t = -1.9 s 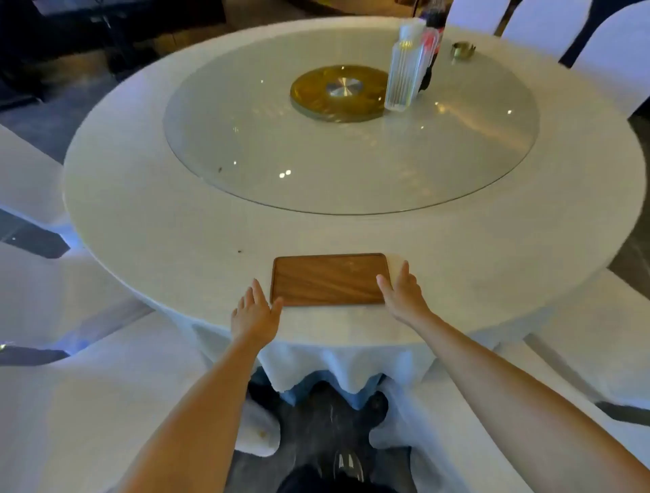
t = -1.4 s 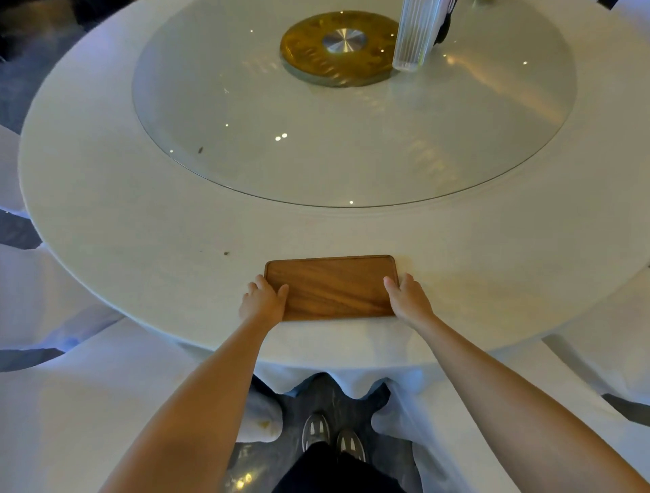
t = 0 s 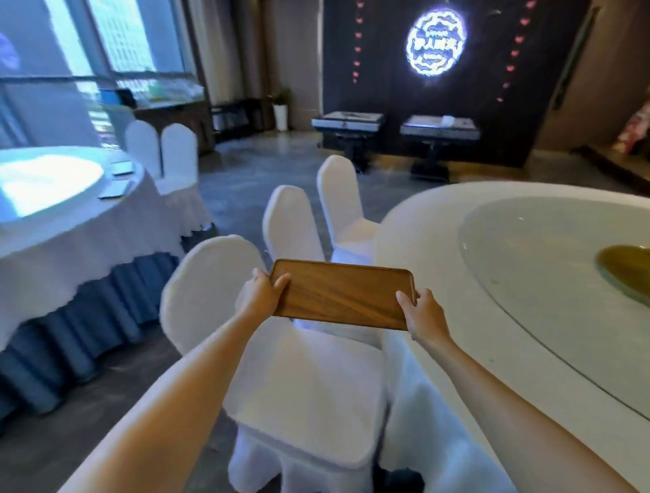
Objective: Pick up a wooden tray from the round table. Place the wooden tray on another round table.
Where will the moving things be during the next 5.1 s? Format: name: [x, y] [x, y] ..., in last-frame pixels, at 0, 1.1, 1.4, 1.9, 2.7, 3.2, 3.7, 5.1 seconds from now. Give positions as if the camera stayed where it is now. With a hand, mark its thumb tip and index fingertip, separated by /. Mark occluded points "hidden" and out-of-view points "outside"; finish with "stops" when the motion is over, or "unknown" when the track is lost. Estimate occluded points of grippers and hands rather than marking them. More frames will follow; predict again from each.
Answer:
light brown wooden tray: [342, 295] [41, 237] [56, 220] [89, 197] [140, 177] [125, 179] [123, 185] [120, 187]
left hand: [285, 271]/[265, 281] outside [4, 218]/outside [52, 194]/[45, 203] [113, 178]/[108, 187] [100, 187]/[100, 195] [107, 194]/[109, 202] [106, 196]/[108, 202]
right hand: [399, 289]/[408, 297] [89, 219]/[101, 224] [96, 208]/[108, 212] [117, 189]/[128, 193] [159, 168]/[166, 171] [138, 167]/[142, 172] [126, 175]/[131, 180] [121, 180]/[126, 185]

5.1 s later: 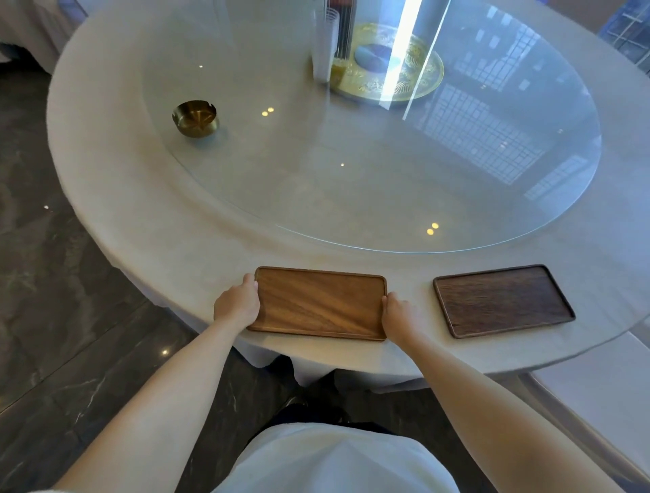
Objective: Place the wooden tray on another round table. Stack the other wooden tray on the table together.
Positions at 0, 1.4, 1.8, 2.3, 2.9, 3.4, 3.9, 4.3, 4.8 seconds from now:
light brown wooden tray: [319, 303] [322, 316] [322, 316] [322, 316] [322, 316] [322, 316] hidden hidden hidden
dark brown wooden tray: [503, 300] [502, 301] [501, 302] [451, 279] [328, 296] [320, 301] stops
left hand: [254, 278]/[249, 284] [443, 279]/[419, 283] [442, 282]/[418, 286] [383, 251]/[366, 257] [261, 267]/[252, 273] [255, 270]/[250, 271] [255, 270]/[246, 275] [260, 273]/[244, 281] [284, 282]/[255, 289]
right hand: [385, 295]/[388, 308] [566, 285]/[563, 294] [565, 286]/[560, 296] [519, 268]/[519, 282] [402, 284]/[400, 297] [391, 294]/[391, 307] [389, 296]/[388, 308] [383, 295]/[386, 308] [371, 295]/[379, 307]

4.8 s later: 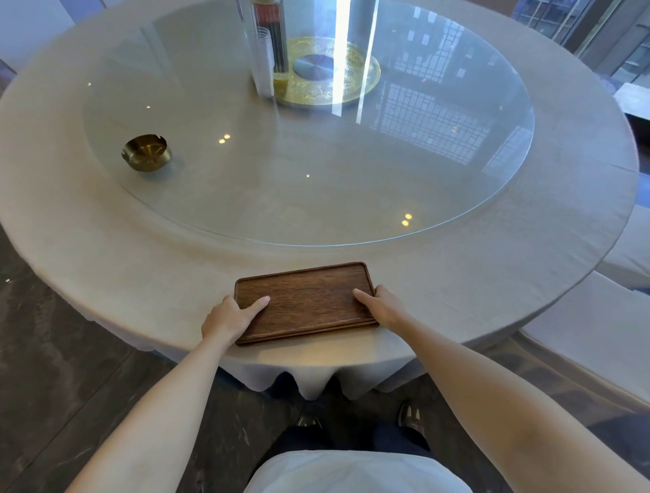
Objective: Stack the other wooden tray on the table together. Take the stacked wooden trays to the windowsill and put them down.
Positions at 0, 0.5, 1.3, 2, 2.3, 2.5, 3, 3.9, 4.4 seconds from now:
dark brown wooden tray: [306, 302] [394, 275] outside outside outside outside outside outside outside
left hand: [266, 294]/[239, 309] [357, 256]/[322, 261] outside outside outside outside outside outside outside
right hand: [354, 288]/[364, 298] [455, 280]/[459, 295] outside outside outside outside outside outside outside

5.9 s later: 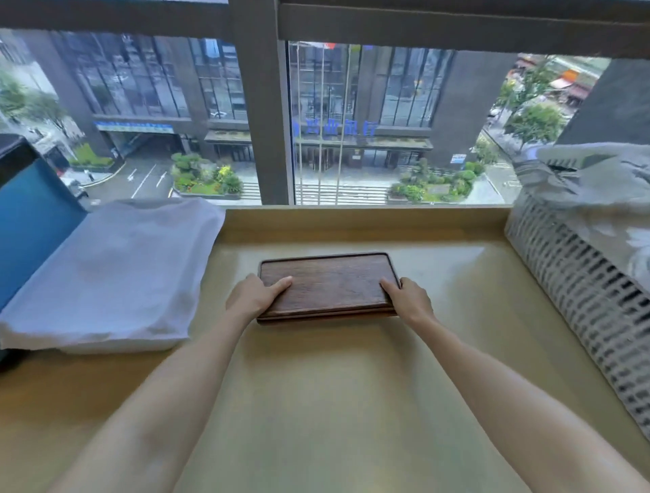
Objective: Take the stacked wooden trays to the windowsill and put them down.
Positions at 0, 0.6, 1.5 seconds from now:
light brown wooden tray: [327, 315] [338, 273] [337, 268]
medium brown wooden tray: [327, 319] [337, 275] [336, 270]
dark brown wooden tray: [327, 285] [339, 249] [338, 243]
left hand: [291, 276]/[264, 293] [307, 239]/[279, 249] [306, 236]/[277, 234]
right hand: [382, 277]/[389, 294] [387, 245]/[392, 259] [383, 242]/[386, 250]

